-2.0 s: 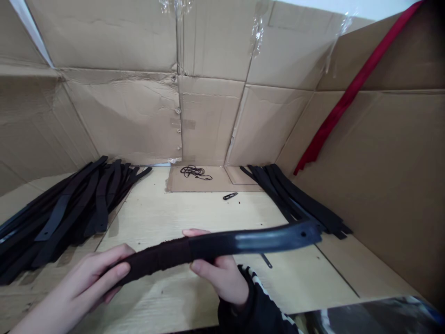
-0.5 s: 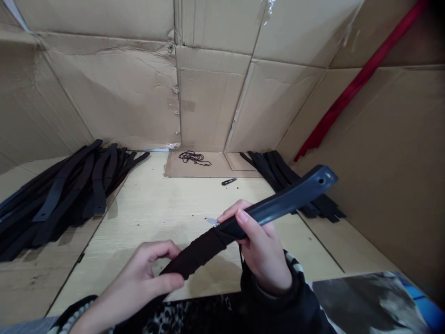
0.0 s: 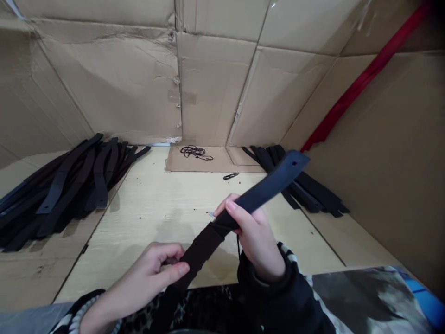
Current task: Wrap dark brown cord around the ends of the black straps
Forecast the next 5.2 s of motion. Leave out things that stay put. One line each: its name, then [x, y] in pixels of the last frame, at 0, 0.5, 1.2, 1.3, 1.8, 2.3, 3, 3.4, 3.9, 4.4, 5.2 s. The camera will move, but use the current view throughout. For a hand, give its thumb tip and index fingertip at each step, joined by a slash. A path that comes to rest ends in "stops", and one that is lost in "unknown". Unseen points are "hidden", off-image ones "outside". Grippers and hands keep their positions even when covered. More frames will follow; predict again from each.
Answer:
curved black strap: [212, 237] [192, 213] [201, 194] [200, 193] [200, 193] [201, 193] [200, 192] [199, 192] [199, 191] [196, 191] [199, 189]
long dark brown cord: [207, 243] [199, 192] [202, 184] [200, 185] [200, 187] [201, 189] [200, 191] [199, 190] [199, 192] stops
left hand: [191, 263]/[181, 278] [197, 204]/[207, 213] [206, 193]/[207, 200] [207, 196]/[205, 200] [205, 198]/[207, 202] [200, 199]/[210, 203] [200, 195]/[207, 199] [201, 193]/[205, 200] [195, 191]/[204, 196] [198, 193]/[202, 195] [202, 190]/[202, 197]
right hand: [222, 200]/[216, 215] [201, 151]/[202, 167] [197, 154]/[200, 164] [194, 155]/[198, 164] [192, 156]/[197, 165] [192, 158]/[197, 168] [190, 158]/[196, 168] [191, 158]/[198, 167] [188, 162]/[198, 170] stops

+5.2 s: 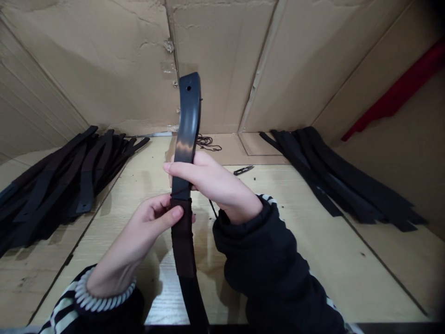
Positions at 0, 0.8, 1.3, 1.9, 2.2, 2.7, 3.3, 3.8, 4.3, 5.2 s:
long dark brown cord: [182, 213] [180, 225] [181, 231] [178, 224] [179, 222] [181, 220] [183, 221] [179, 224] [181, 222] [179, 216]
left hand: [187, 207]/[190, 213] [181, 212]/[190, 205] [189, 212]/[193, 210] [171, 198]/[191, 207] [182, 203]/[188, 216] [180, 211]/[193, 217] [182, 208]/[193, 212] [182, 214]/[191, 220] [179, 221]/[195, 224] [180, 226]/[188, 234]
right hand: [160, 166]/[177, 177] [150, 176]/[176, 191] [151, 178]/[174, 191] [153, 177]/[172, 194] [156, 171]/[175, 186] [160, 166]/[173, 181] [157, 172]/[173, 186] [152, 176]/[174, 195] [156, 169]/[173, 186] [159, 161]/[175, 177]

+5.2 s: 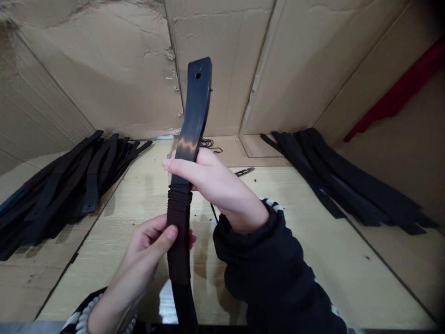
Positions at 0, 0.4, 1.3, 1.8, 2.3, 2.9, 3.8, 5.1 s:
curved black strap: [179, 199] [178, 196] [178, 194] [177, 190] [169, 177] [158, 173] [165, 212] [128, 176]
long dark brown cord: [179, 213] [178, 211] [175, 204] [173, 200] [160, 191] [149, 188] [162, 227] [106, 203]
left hand: [180, 223]/[188, 232] [186, 233]/[166, 205] [177, 225]/[151, 213] [180, 228]/[150, 214] [153, 234]/[148, 222] [150, 239]/[145, 225] [141, 195]/[170, 196] [103, 206]/[121, 227]
right hand: [160, 161]/[175, 176] [164, 160]/[178, 175] [170, 148]/[182, 167] [176, 139]/[192, 164] [170, 157]/[159, 144] [151, 171]/[140, 156] [158, 132]/[158, 169] [111, 208]/[148, 231]

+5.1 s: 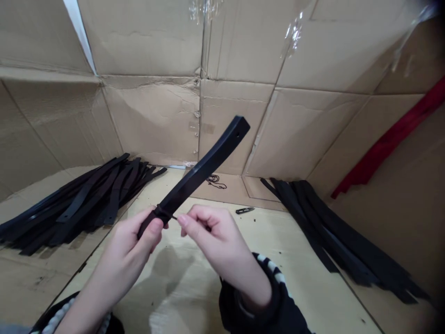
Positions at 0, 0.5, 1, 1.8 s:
curved black strap: [174, 199] [174, 214] [159, 260] [173, 264]
long dark brown cord: [164, 214] [169, 236] [200, 261] [198, 270]
left hand: [164, 216]/[159, 234] [153, 226]/[144, 253] [188, 268]/[162, 264] [189, 271]/[166, 267]
right hand: [176, 217]/[186, 237] [189, 251]/[208, 276] [247, 261]/[257, 282] [234, 269]/[245, 290]

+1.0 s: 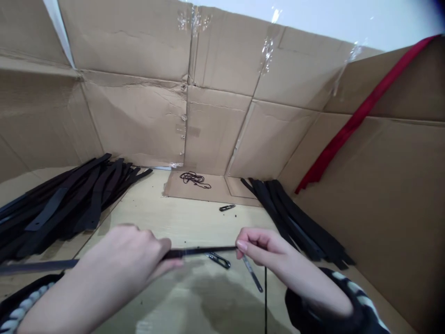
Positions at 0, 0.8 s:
curved black strap: [153, 255] [166, 257]
long dark brown cord: [191, 250] [189, 260]
right hand: [230, 245]/[238, 262] [220, 255]/[228, 271]

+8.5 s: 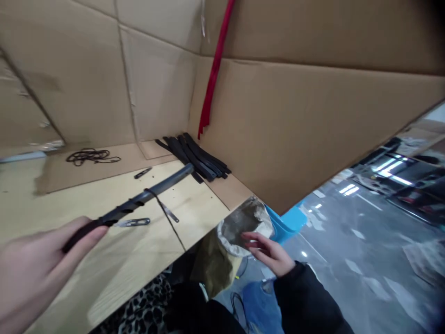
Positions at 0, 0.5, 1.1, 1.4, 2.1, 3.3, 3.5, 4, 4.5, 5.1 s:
long dark brown cord: hidden [15, 229] hidden hidden hidden hidden outside outside hidden hidden
right hand: [245, 244]/[242, 235] [19, 203]/[61, 183] unknown

